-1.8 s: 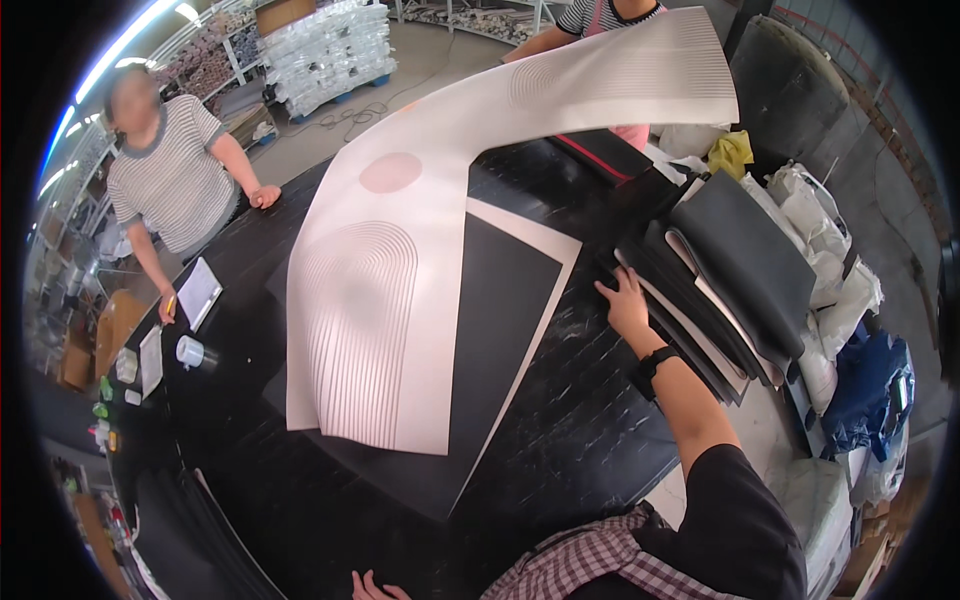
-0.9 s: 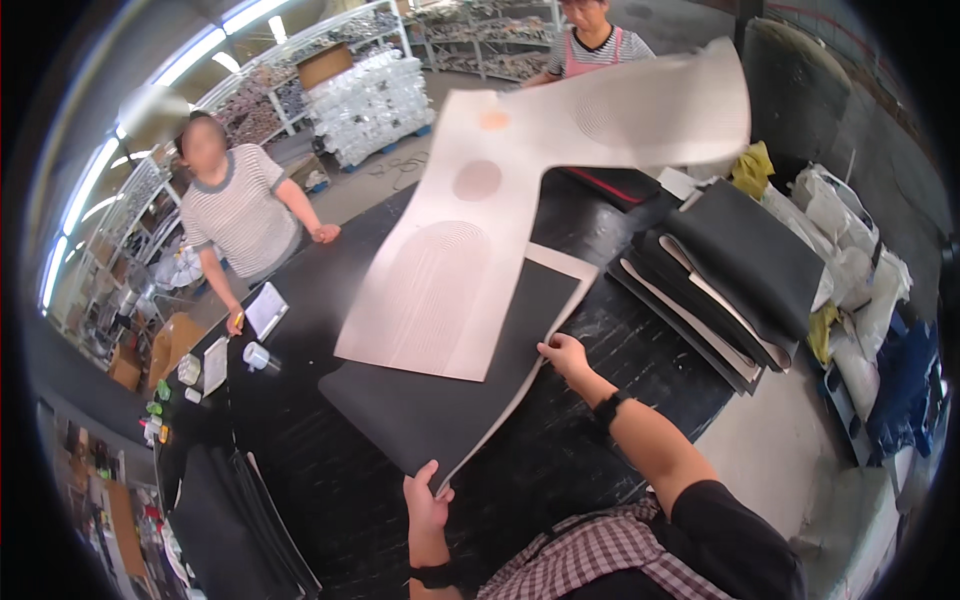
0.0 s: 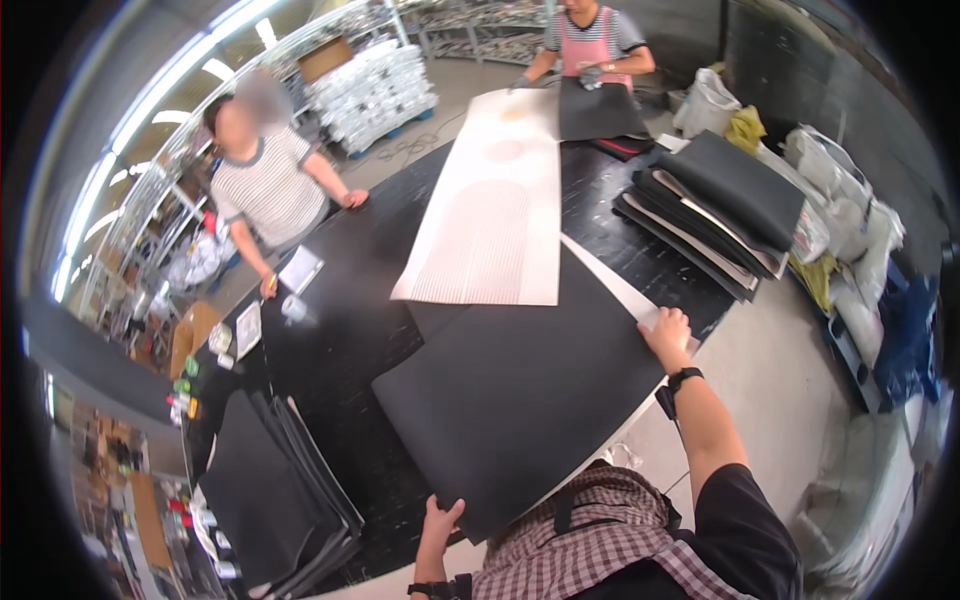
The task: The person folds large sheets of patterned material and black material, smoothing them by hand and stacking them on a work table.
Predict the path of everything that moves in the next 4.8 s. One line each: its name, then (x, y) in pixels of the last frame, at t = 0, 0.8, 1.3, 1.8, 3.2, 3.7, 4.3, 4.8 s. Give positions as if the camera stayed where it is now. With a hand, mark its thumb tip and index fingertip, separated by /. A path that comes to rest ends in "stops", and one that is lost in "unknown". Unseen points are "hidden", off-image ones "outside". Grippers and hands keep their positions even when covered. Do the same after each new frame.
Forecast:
beige patterned mat with black backing: (518, 393) (554, 382) (554, 388) (551, 386) (495, 429) (512, 443) (323, 326) (518, 373)
left hand: (463, 499)/(445, 491) (474, 507)/(445, 495) (491, 498)/(450, 485) (484, 533)/(408, 510) (390, 593)/(394, 577) (224, 580)/(207, 552) unknown
right hand: (641, 322)/(664, 309) (664, 307)/(679, 294) (651, 344)/(667, 327) (392, 474)/(410, 469) (681, 370)/(672, 377) (710, 172)/(687, 160) outside (583, 324)/(579, 297)

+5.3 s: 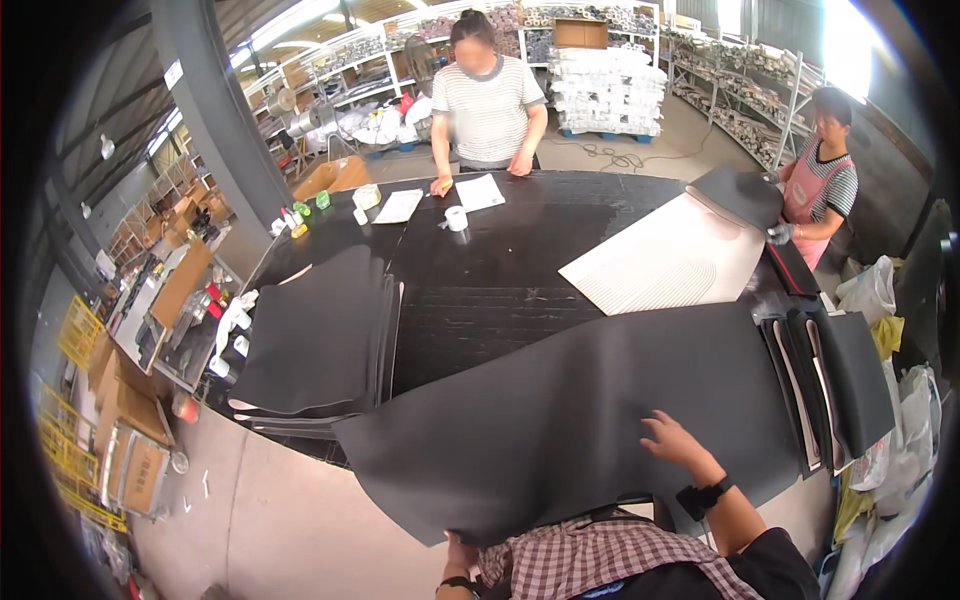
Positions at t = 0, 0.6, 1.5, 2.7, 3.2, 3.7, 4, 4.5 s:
beige patterned mat with black backing: (585, 427) (571, 438) (573, 403) (658, 418) (650, 416) (649, 410) (670, 389) (595, 361)
left hand: (447, 528)/(479, 526) (334, 543)/(345, 515) (322, 439)/(331, 430) (536, 468)/(549, 446) (460, 424)/(438, 405) (393, 378)/(386, 366) (609, 407)/(603, 381) (519, 378)/(514, 359)
right hand: (646, 437)/(653, 414) (597, 454)/(596, 424) (532, 490)/(526, 459) (706, 539)/(702, 534) (763, 505)/(760, 510) (792, 448)/(790, 447) (694, 365)/(691, 356) (682, 362)/(681, 353)

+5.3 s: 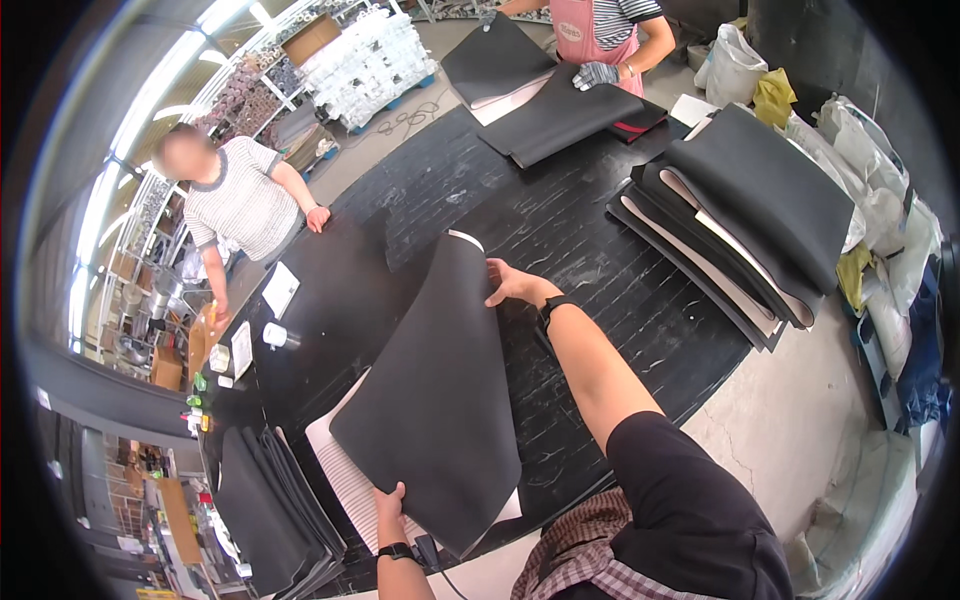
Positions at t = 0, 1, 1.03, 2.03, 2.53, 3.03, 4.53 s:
beige patterned mat with black backing: (435, 405) (654, 462) (671, 464) (507, 417) (510, 411) (533, 392) (619, 460)
left hand: (402, 481)/(385, 470) (576, 417)/(562, 358) (612, 419)/(605, 362) (528, 528)/(536, 507) (392, 532)/(380, 527) (512, 522)/(509, 504) (638, 583)/(636, 575)
right hand: (483, 302)/(485, 263) (884, 501)/(917, 421) unknown

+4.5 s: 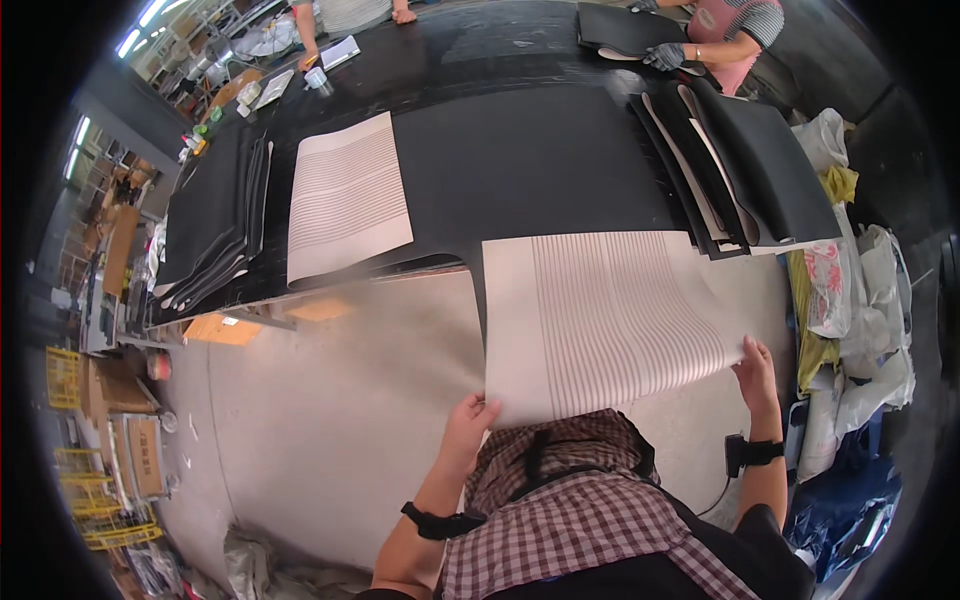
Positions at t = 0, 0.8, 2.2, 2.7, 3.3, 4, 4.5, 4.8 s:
beige patterned mat with black backing: (540, 240) (552, 151) (490, 214) (499, 171) (532, 142) (491, 201) (466, 202) (446, 197)
left hand: (495, 395)/(497, 388) (407, 180)/(383, 167) (433, 245)/(426, 224) (459, 121)/(463, 129) (526, 209)/(559, 228) (401, 165)/(402, 171) (388, 292)/(365, 255) (383, 281)/(371, 260)
right hand: (754, 334)/(741, 333) (734, 146)/(725, 151) (664, 202)/(675, 211) (610, 113)/(638, 120) (758, 147)/(744, 142) (627, 149)/(641, 144) (643, 177)/(662, 167) (568, 163)/(569, 147)

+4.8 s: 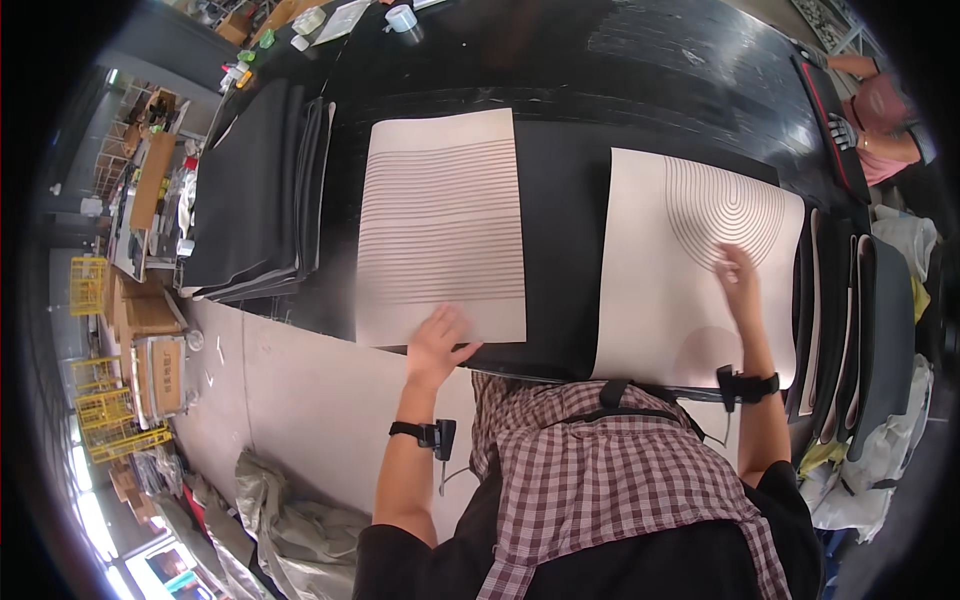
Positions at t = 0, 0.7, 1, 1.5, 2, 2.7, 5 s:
beige patterned mat with black backing: (570, 255) (591, 252) (566, 244) (553, 244) (580, 247) (763, 282) (609, 232)
left hand: (475, 340)/(465, 315) (479, 351)/(486, 344) (474, 353)/(464, 325) (346, 351)/(349, 347) (345, 276)/(351, 248) (768, 310)/(763, 254) (339, 256)/(352, 260)
right hand: (717, 265)/(725, 245) (536, 284)/(548, 269) (369, 243)/(371, 225) (441, 280)/(452, 276) (457, 337)/(457, 287) (784, 358)/(760, 347) (700, 313)/(704, 296)

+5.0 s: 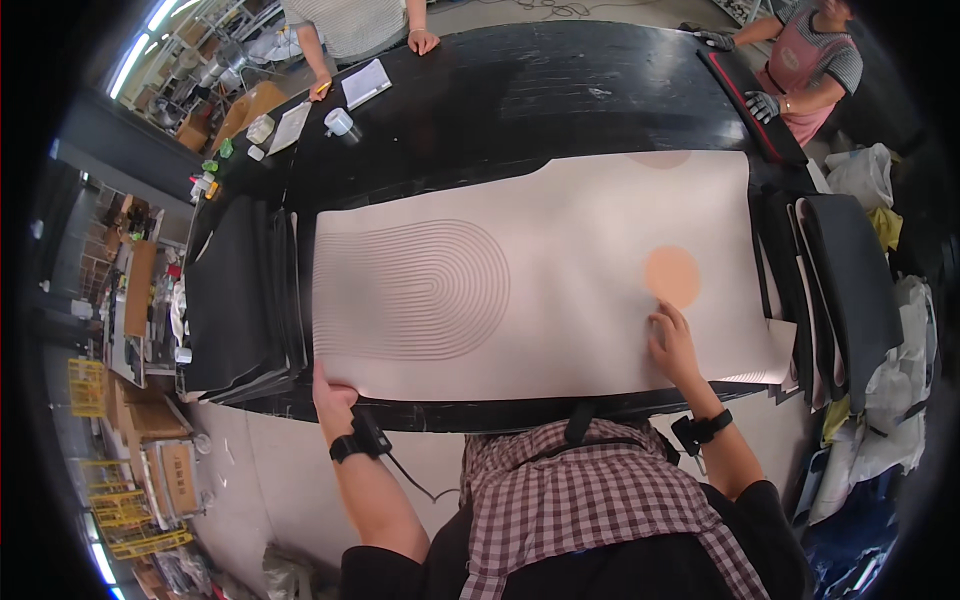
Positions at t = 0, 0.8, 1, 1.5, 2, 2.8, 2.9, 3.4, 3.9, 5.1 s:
beige patterned mat with black backing: (547, 285) (572, 284) (556, 289) (528, 285) (530, 284) (593, 283) (581, 283) (626, 284) (525, 281) (583, 205)
left hand: (321, 354)/(333, 355) (424, 376)/(440, 349) (389, 373)/(388, 347) (340, 394)/(342, 381) (345, 354)/(351, 349) (436, 269)/(430, 242) (500, 243)/(500, 217) (666, 179)/(663, 167) (637, 269)/(660, 257) (651, 253)/(653, 229)
right hand: (654, 332)/(654, 315) (571, 288)/(586, 288) (518, 279)/(535, 282) (445, 276)/(457, 283) (440, 278)/(450, 284) (772, 325)/(774, 311) (772, 355)/(775, 332) (761, 386)/(764, 390) (824, 289)/(821, 287) unknown

